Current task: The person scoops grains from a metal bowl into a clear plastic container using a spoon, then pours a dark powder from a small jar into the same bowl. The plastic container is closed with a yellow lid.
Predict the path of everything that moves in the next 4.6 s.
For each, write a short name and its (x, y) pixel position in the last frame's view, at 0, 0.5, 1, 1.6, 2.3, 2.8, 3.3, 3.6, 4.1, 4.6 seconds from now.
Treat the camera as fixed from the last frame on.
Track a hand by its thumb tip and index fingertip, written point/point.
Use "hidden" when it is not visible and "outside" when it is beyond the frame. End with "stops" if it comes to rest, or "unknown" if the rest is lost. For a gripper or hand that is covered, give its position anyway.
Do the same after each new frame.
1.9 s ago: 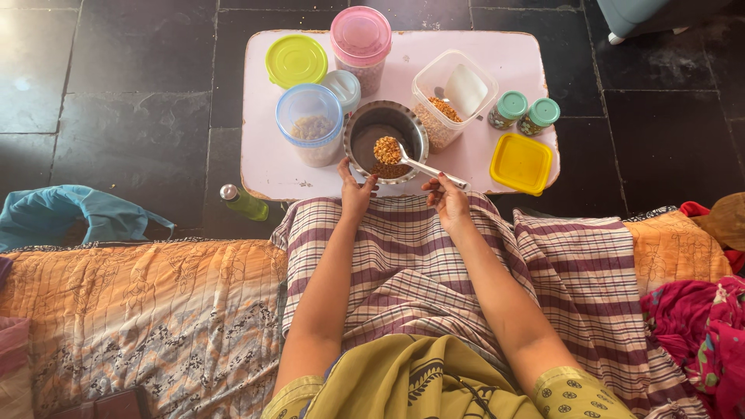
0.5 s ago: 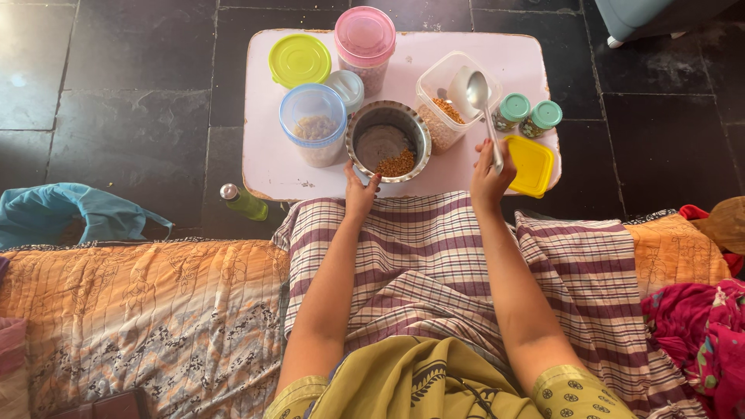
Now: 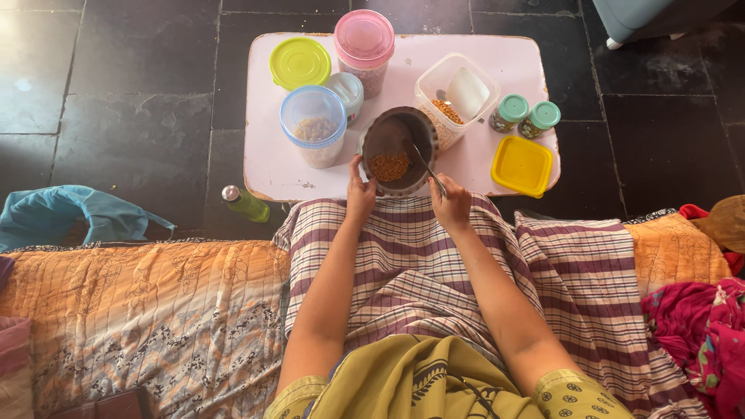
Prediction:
steel bowl: (398, 150) (401, 151) (399, 150) (398, 149) (396, 149) (394, 148) (399, 148) (400, 144) (395, 113) (413, 58)
large steel spoon: (424, 162) (429, 171) (423, 185) (415, 170) (486, 111) (529, 126) (492, 145) (496, 112) stops
clear square plastic container: (455, 99) (455, 99) (455, 99) (455, 99) (455, 99) (455, 99) (455, 99) (455, 99) (461, 103) (414, 136)
left hand: (373, 180)/(360, 155) (374, 181)/(364, 154) (374, 182)/(363, 154) (377, 182)/(359, 154) (380, 182)/(354, 156) (379, 179)/(354, 154) (381, 179)/(361, 154) (380, 175)/(362, 147) (374, 157)/(348, 129) (385, 102)/(362, 71)
right hand: (432, 178)/(434, 183) (437, 176)/(434, 182) (430, 185)/(423, 191) (437, 179)/(429, 187) (502, 128)/(493, 131) (530, 158)/(518, 155) (491, 163)/(477, 161) (461, 157)/(454, 159) (468, 122)/(476, 120) (436, 138)/(437, 129)

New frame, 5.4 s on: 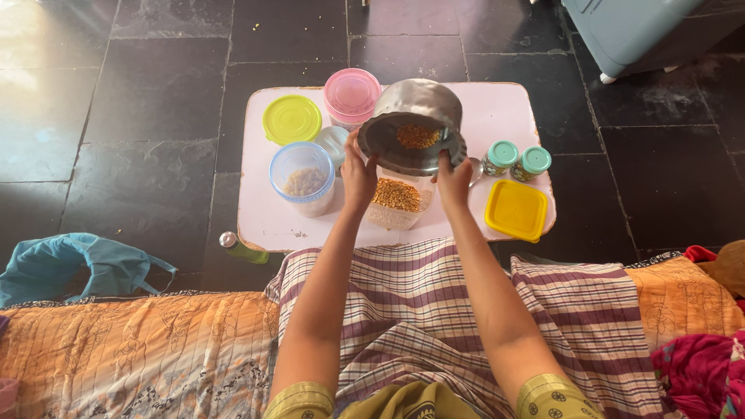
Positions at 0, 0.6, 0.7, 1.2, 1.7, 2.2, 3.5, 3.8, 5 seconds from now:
steel bowl: (412, 128) (410, 141) (411, 141) (411, 143) (411, 144) (407, 153) (372, 116) (299, 139) (284, 146)
clear square plastic container: (398, 200) (398, 200) (398, 200) (398, 200) (398, 200) (398, 200) (391, 203) (401, 185) (403, 169)
left hand: (372, 156)/(355, 135) (370, 168)/(371, 159) (370, 168)/(371, 159) (370, 166)/(372, 159) (370, 167)/(372, 159) (366, 168)/(370, 170) (367, 169)/(369, 167) (376, 171)/(367, 157) (371, 159)/(366, 134)
right hand: (440, 151)/(442, 153) (438, 166)/(450, 154) (438, 166)/(450, 154) (437, 173)/(451, 152) (436, 170)/(444, 156) (430, 171)/(449, 152) (400, 152)/(409, 140) (341, 156)/(349, 140) (382, 234)/(383, 233)

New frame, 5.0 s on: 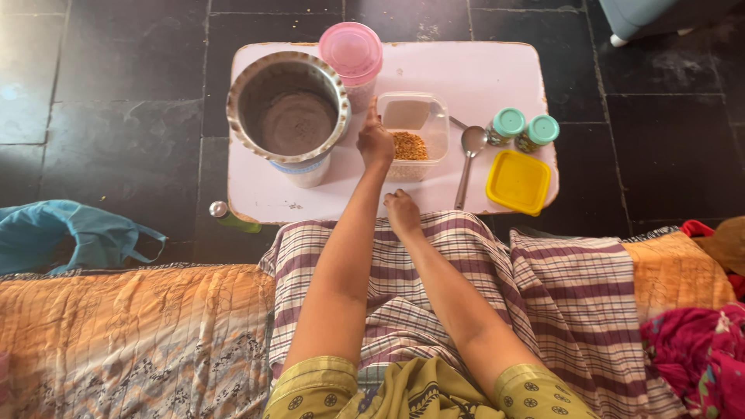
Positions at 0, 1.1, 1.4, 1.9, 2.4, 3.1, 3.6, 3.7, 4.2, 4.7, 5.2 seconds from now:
clear square plastic container: (411, 135) (409, 136) (409, 135) (407, 136) (409, 164) (406, 165) (405, 165) (405, 164) (431, 119) (488, 86) (479, 94)
yellow square lid: (518, 182) (518, 182) (519, 180) (524, 155) (421, 121) (406, 124) (408, 123) (407, 121) (448, 86) (512, 47) (502, 62)
left hand: (377, 123)/(372, 96) (375, 119)/(370, 96) (376, 119)/(371, 96) (373, 120)/(369, 95) (375, 118)/(372, 97) (380, 133)/(365, 105) (382, 132)/(374, 99) (383, 130)/(373, 101) (384, 202)/(381, 179) (378, 199)/(376, 179) (379, 196)/(380, 179)
right hand: (386, 203)/(387, 202) (498, 150)/(503, 145) (539, 202)/(547, 210) (531, 185)/(524, 180) (454, 143)/(460, 129) (435, 148)/(438, 144) (436, 145)/(441, 142) (435, 143)/(441, 142) (474, 115)/(471, 112) (510, 67)/(510, 65) (513, 92)/(528, 101)

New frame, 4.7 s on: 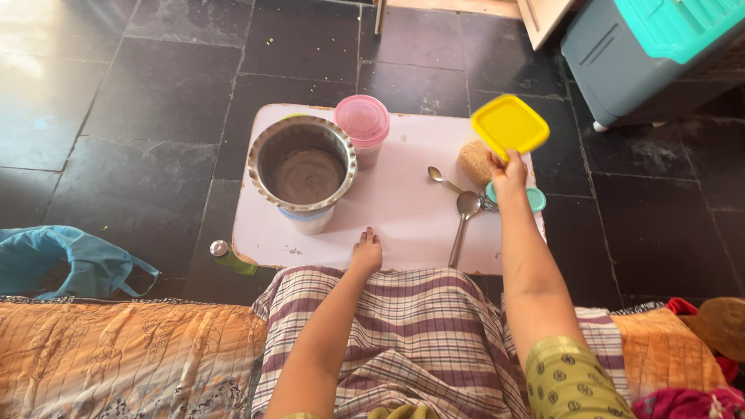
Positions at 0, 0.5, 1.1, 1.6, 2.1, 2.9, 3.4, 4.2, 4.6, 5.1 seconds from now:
steel bowl: (302, 164) (302, 164) (298, 164) (438, 192) (431, 209) (414, 219) stops
yellow square lid: (510, 126) (500, 137) (506, 131) stops
small patterned glass jar: (490, 201) (490, 201) (490, 201) (490, 201) (490, 201) (489, 209) (434, 201) (391, 211) (398, 212) (397, 207)
teal jar lid: (494, 191) (494, 191) (494, 191) (494, 191) (494, 191) (497, 199) (454, 203) (407, 212) (414, 214) (472, 223)
left hand: (374, 252)/(375, 232) (376, 250)/(378, 232) (383, 251)/(385, 226) (375, 238)/(378, 225) (401, 209)/(401, 189) (432, 255)/(429, 240) (414, 244)/(408, 201) (377, 191)/(392, 193) (382, 191)/(398, 196) (376, 186)/(398, 189)
right hand: (507, 142)/(507, 140) (510, 164)/(523, 173) (330, 182)/(339, 171) (466, 214)/(470, 203) (459, 219)/(464, 216) (483, 206)/(511, 189) (438, 202)/(467, 187) (416, 223)/(410, 204) (407, 231)/(413, 208) (463, 228)/(477, 209)

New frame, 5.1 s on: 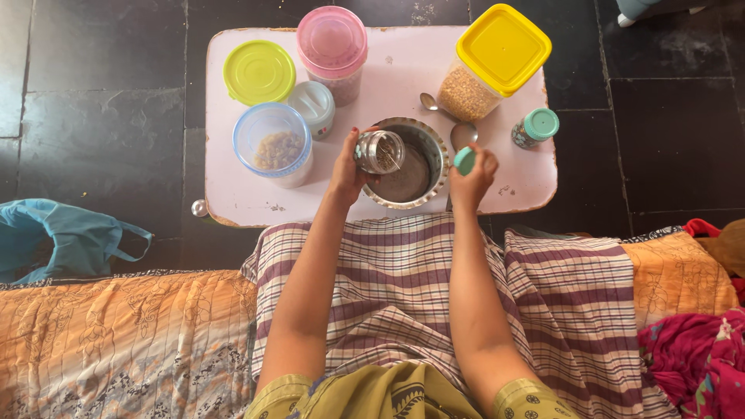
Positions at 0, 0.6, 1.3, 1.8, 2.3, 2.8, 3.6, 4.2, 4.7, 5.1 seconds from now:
steel bowl: (405, 165) (405, 165) (405, 165) (405, 165) (405, 165) (405, 165) (405, 165) (405, 165) (392, 165) (366, 144)
small patterned glass jar: (380, 151) (372, 156) (380, 149) (397, 153) (403, 165) (404, 171) (365, 161) (396, 170) (455, 169) (415, 176)
tiny steel spice spoon: (389, 157) (386, 161) (419, 151) (449, 144) (457, 150) (460, 154) hidden hidden hidden (435, 147)
left hand: (353, 130)/(380, 131) (345, 137)/(367, 132) (361, 128)/(369, 120) (401, 146)/(382, 121) (413, 184)/(413, 149) (411, 192)/(418, 161) (345, 160)/(340, 142) (375, 171)/(365, 146) (373, 189)/(363, 170) (357, 180)/(337, 161)
right hand: (455, 167)/(470, 144) (458, 155)/(473, 141) (440, 155)/(435, 165) (461, 149)/(455, 161) (469, 153)/(461, 162) (469, 154)/(462, 164) (459, 170)/(453, 173) (419, 164)/(415, 149) (461, 178)/(478, 158) (429, 175)/(434, 159)

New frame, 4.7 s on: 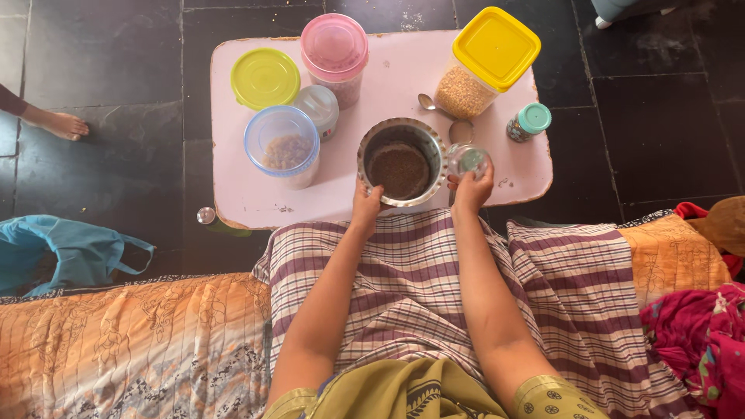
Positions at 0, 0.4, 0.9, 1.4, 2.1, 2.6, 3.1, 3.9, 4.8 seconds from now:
steel bowl: (400, 162) (375, 142) (377, 141) (375, 144) (376, 142) (378, 141) (382, 139) stops
small patterned glass jar: (468, 162) (429, 168) (413, 174) stops
steel teaspoon: (434, 107) (434, 107) (434, 107) (439, 106) (428, 120) (467, 149) (454, 159) (449, 148) (460, 154)
left hand: (382, 186)/(371, 167) (367, 177)/(346, 159) (373, 176)/(342, 160) (376, 177)/(342, 162) (376, 178)/(340, 167) (378, 177)/(341, 165) (379, 181)/(343, 165) (390, 187)/(350, 159) (377, 165)/(356, 158)
right hand: (468, 174)/(485, 153) (437, 171)/(441, 155) (453, 175)/(455, 172) (443, 132)/(445, 115) (435, 126)/(436, 123) (464, 157)/(465, 157) (451, 168)/(452, 166) (452, 168)/(453, 151) (436, 176)/(447, 170)

